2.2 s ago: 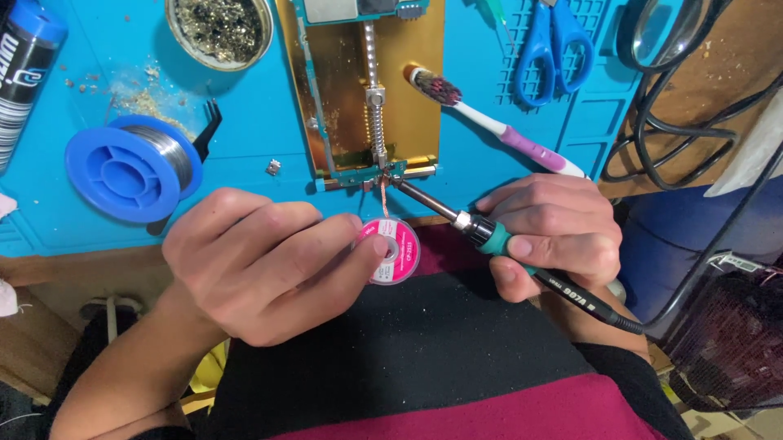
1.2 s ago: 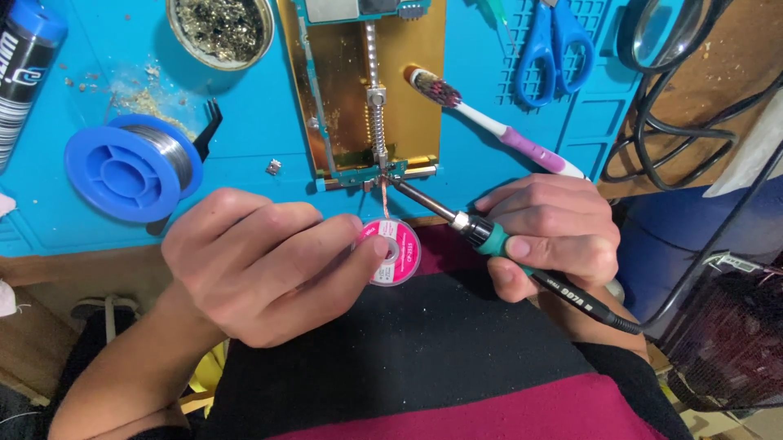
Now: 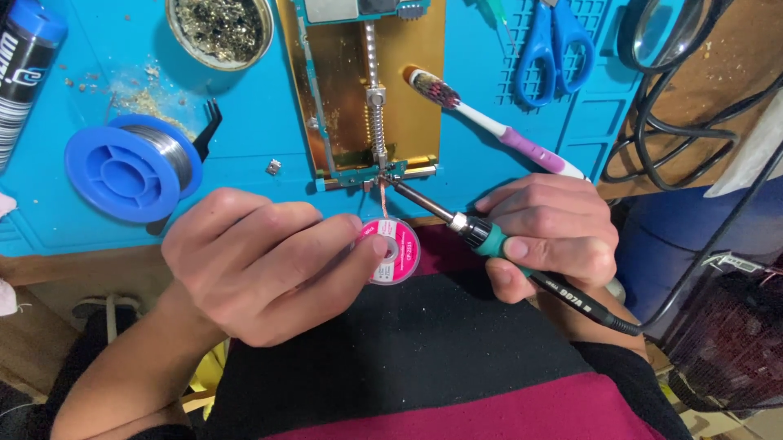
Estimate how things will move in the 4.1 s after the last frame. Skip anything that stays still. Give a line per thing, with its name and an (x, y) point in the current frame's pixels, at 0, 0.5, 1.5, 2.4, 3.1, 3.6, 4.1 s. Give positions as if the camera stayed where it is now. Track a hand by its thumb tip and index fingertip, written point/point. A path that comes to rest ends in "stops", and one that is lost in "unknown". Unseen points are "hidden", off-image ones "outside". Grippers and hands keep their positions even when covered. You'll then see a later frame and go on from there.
soldering iron with green grip: (491, 240) (495, 238) (530, 237) (497, 240) (497, 239) (495, 238) (490, 240)
left hand: (357, 242)/(375, 239) (364, 244)/(378, 238) (362, 240)/(378, 243) (370, 232)/(384, 231) (363, 236)/(383, 233) stops
right hand: (496, 263)/(524, 248) (504, 258)/(528, 248) (543, 263)/(579, 245) (504, 262)/(528, 246) (503, 262)/(527, 247) (500, 258)/(524, 248) (496, 263)/(520, 247)

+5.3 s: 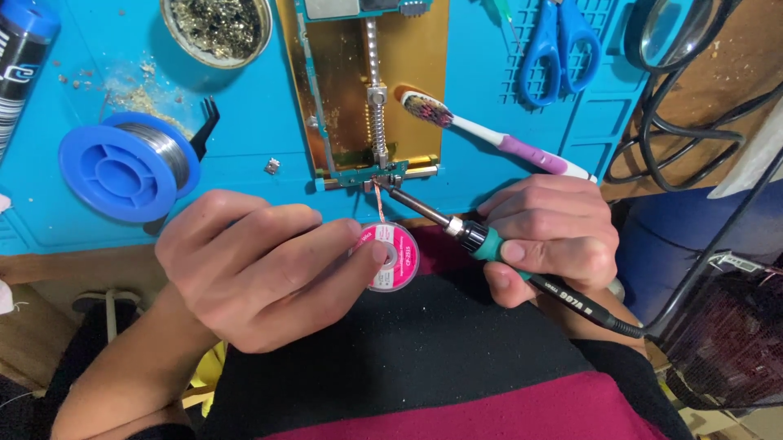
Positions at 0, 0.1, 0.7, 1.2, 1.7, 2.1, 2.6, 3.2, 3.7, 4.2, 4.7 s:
soldering iron with green grip: (487, 244) (488, 244) (503, 248) (491, 244) stops
right hand: (494, 269)/(519, 252) (495, 270)/(520, 253) (517, 272)/(538, 253) (500, 269)/(521, 252) stops

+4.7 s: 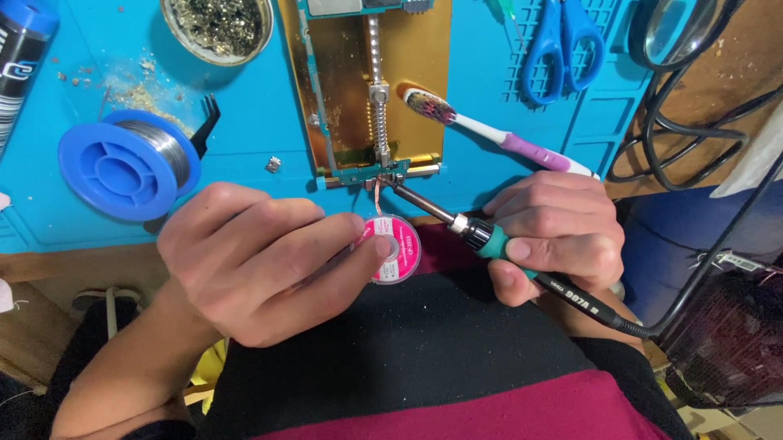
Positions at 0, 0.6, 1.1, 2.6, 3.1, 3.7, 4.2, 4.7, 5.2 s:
soldering iron with green grip: (492, 241) (491, 241) (495, 240) (503, 240) (600, 230) (560, 228) (550, 194) stops
pink desoldering wick spool: (387, 249) (388, 247) (388, 246) (392, 244) (408, 256) (409, 246) (402, 246) stops
purple and white toothbrush: (504, 139) (504, 139) (504, 139) (504, 139) (505, 139) (503, 147) (494, 145) stops
left hand: (365, 236)/(379, 242) (366, 238)/(381, 238) (367, 237)/(386, 238) (367, 232)/(388, 234) (389, 247)/(404, 255) (387, 241)/(402, 242) (380, 236)/(394, 244) stops
right hand: (499, 267)/(527, 249) (498, 266)/(525, 249) (501, 265)/(531, 250) (509, 264)/(539, 248) (598, 257)/(643, 232) (609, 278)/(606, 227) (614, 223)/(601, 174) (603, 234)/(601, 186) (585, 199)/(601, 184)

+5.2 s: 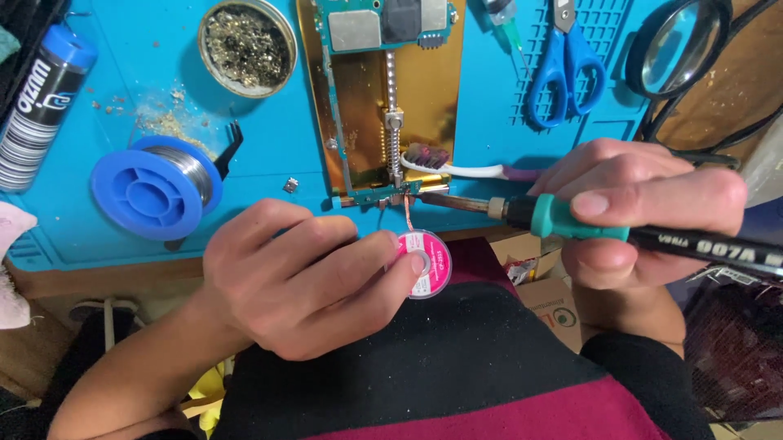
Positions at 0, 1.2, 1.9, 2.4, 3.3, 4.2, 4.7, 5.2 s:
soldering iron with green grip: (557, 218) (522, 111) (518, 116) (518, 117) (517, 119) (526, 123) (634, 65) (735, 216)
pink desoldering wick spool: (417, 264) (414, 262) (413, 261) (411, 260) (411, 260) (414, 261) (381, 294) (338, 283)
left hand: (396, 258)/(408, 261) (394, 259)/(405, 259) (402, 254)/(404, 261) (398, 255)/(403, 261) (394, 256)/(409, 259) (392, 257)/(412, 261) (373, 285)/(382, 292) (327, 287)/(335, 286)
right hand: (593, 221)/(608, 207) (580, 70)/(533, 67) (573, 79)/(529, 74) (573, 77)/(530, 77) (565, 77)/(531, 74) (587, 84)/(543, 80) (657, 80)/(626, 86) (781, 280)/(722, 220)

